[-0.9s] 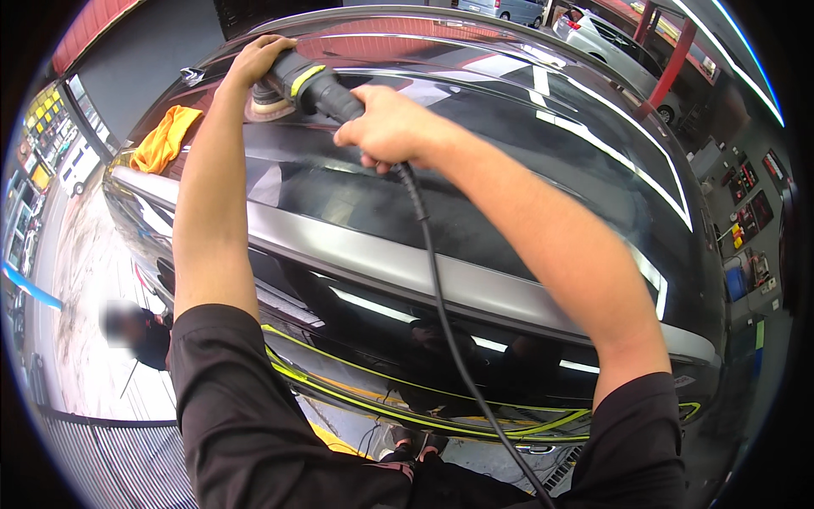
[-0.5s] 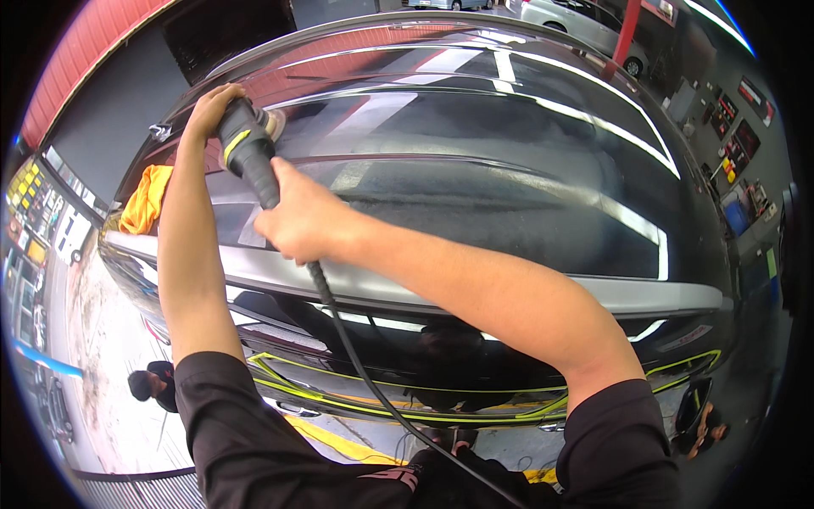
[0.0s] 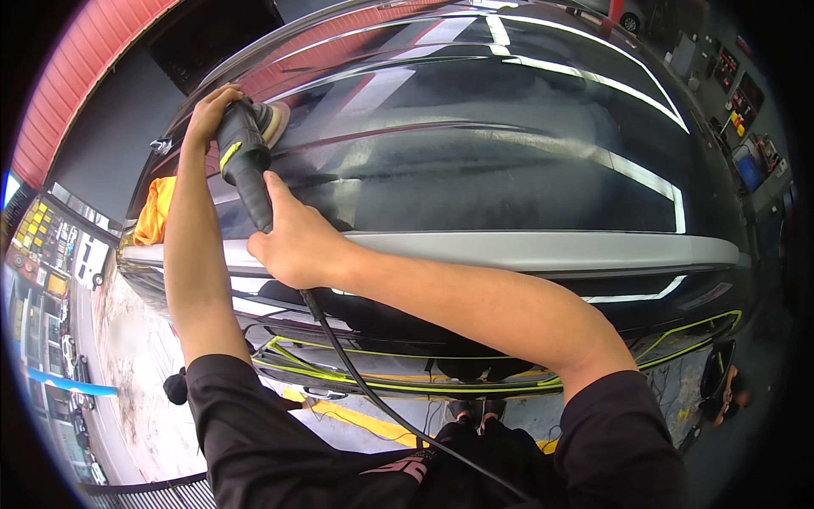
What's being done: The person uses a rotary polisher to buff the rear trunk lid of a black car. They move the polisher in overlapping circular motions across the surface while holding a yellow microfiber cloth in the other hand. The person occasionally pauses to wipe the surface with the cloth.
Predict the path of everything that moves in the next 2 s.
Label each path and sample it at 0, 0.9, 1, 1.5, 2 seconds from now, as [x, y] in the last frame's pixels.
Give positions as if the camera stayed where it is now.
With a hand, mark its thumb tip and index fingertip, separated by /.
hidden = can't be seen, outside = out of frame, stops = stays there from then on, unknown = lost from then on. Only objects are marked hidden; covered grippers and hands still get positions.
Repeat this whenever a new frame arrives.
black and yellow corded rotary polisher: [244, 149] [266, 148] [269, 144] [265, 151] [280, 148]
left hand: [234, 93]/[241, 90] [264, 82]/[267, 74] [268, 80]/[271, 72] [260, 86]/[261, 78] [275, 82]/[278, 76]
right hand: [259, 245]/[284, 178] [279, 261]/[305, 191] [282, 261]/[309, 191] [281, 262]/[303, 193] [300, 258]/[317, 183]

